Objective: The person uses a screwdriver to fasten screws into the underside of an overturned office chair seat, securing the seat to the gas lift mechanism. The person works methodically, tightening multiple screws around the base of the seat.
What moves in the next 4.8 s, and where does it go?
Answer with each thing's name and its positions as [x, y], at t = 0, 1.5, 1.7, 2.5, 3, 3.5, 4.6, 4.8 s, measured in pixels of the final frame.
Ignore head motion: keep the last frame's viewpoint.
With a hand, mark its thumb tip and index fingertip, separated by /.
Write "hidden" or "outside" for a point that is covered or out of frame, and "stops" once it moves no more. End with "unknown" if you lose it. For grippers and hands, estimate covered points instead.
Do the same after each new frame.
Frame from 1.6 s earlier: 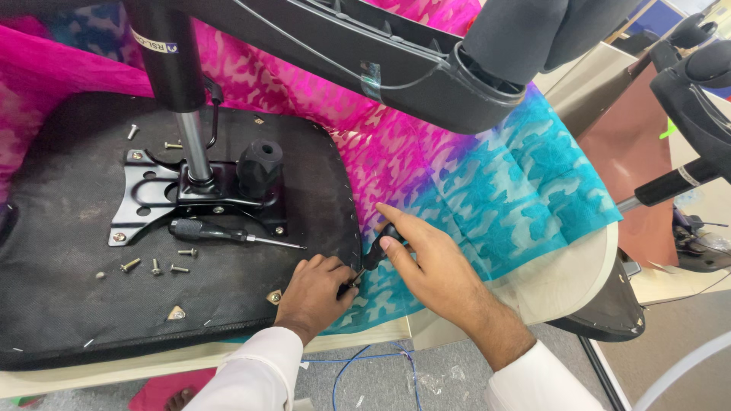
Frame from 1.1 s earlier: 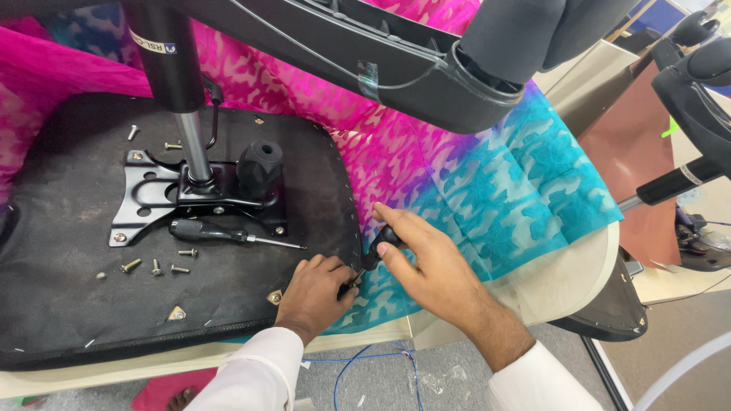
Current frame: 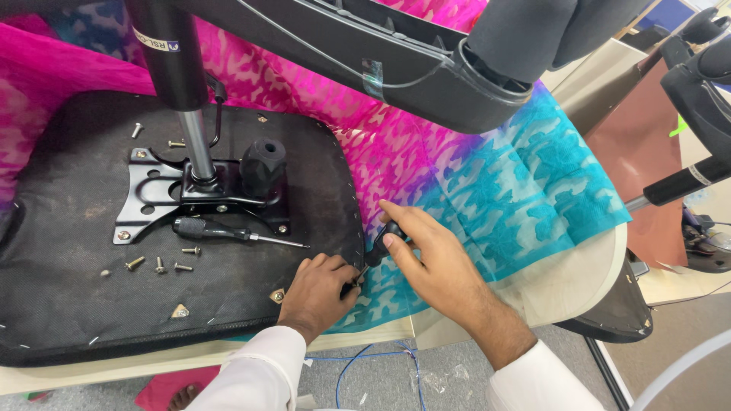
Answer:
right hand: [385, 236]/[381, 202] [387, 239]/[382, 209] [386, 233]/[381, 196] [387, 239]/[378, 212] [389, 237]/[384, 204] [385, 251]/[384, 205] [384, 244]/[378, 204] [382, 242]/[376, 204]

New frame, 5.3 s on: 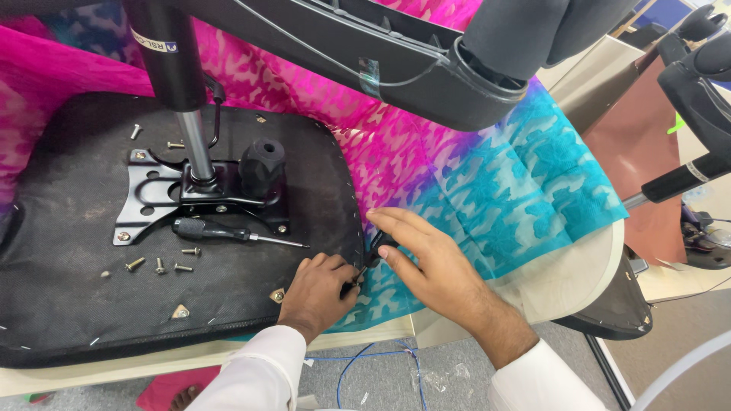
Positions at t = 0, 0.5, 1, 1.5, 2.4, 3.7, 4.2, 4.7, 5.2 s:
right hand: [381, 250]/[369, 214] [386, 246]/[380, 214] [388, 242]/[383, 210] [385, 244]/[384, 209] [392, 241]/[385, 212] [388, 244]/[385, 207] [389, 245]/[391, 210] [390, 245]/[386, 211] [392, 239]/[389, 204]

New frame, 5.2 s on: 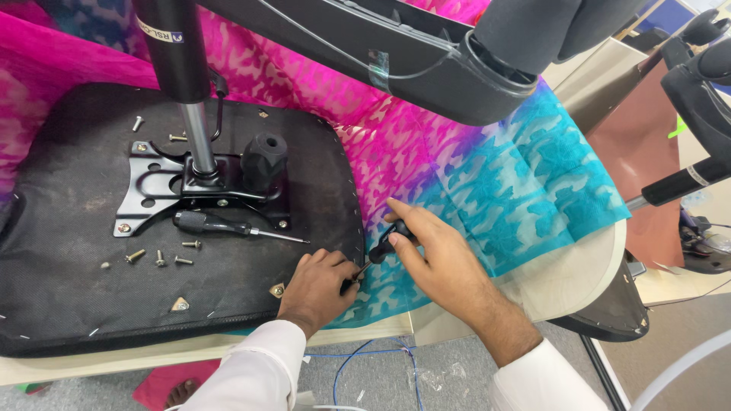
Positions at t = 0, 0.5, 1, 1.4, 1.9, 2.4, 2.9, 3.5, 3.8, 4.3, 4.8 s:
right hand: [394, 237]/[390, 201] [390, 239]/[390, 210] [388, 240]/[383, 211] [387, 238]/[379, 210] [393, 241]/[386, 213] [386, 251]/[389, 220] [388, 249]/[379, 212] [390, 253]/[384, 214] [386, 253]/[383, 212] [383, 247]/[384, 221] [385, 237]/[381, 207]

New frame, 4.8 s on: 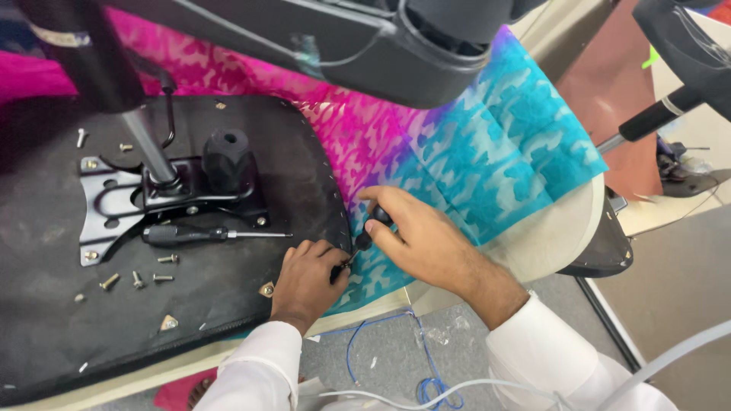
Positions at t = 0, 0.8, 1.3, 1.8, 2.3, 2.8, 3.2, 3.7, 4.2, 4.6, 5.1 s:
right hand: [369, 224]/[363, 192] [367, 230]/[358, 199] [369, 236]/[370, 210] [369, 244]/[365, 200] [374, 240]/[364, 193] [366, 243]/[362, 202] [369, 240]/[367, 198] [367, 237]/[365, 201] [369, 237]/[365, 193] stops

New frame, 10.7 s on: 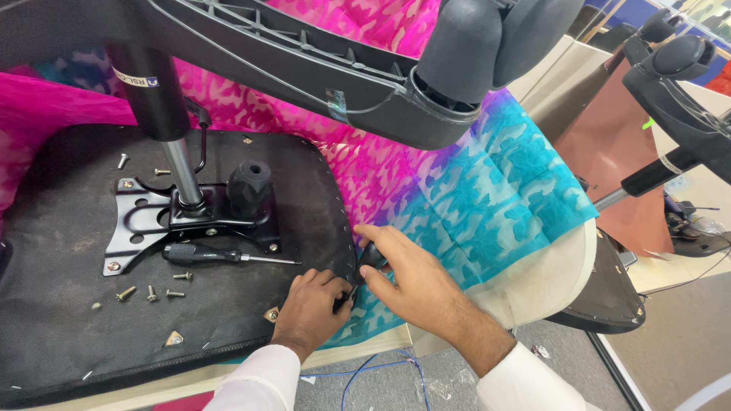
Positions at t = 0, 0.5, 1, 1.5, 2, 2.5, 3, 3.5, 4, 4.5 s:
right hand: [362, 271]/[357, 226] [365, 270]/[361, 229] [367, 263]/[362, 222] [372, 262]/[370, 211] [371, 261]/[365, 209] [370, 262]/[365, 228] [368, 264]/[369, 230] [365, 267]/[367, 230] [367, 273]/[359, 238] [372, 259]/[376, 221]

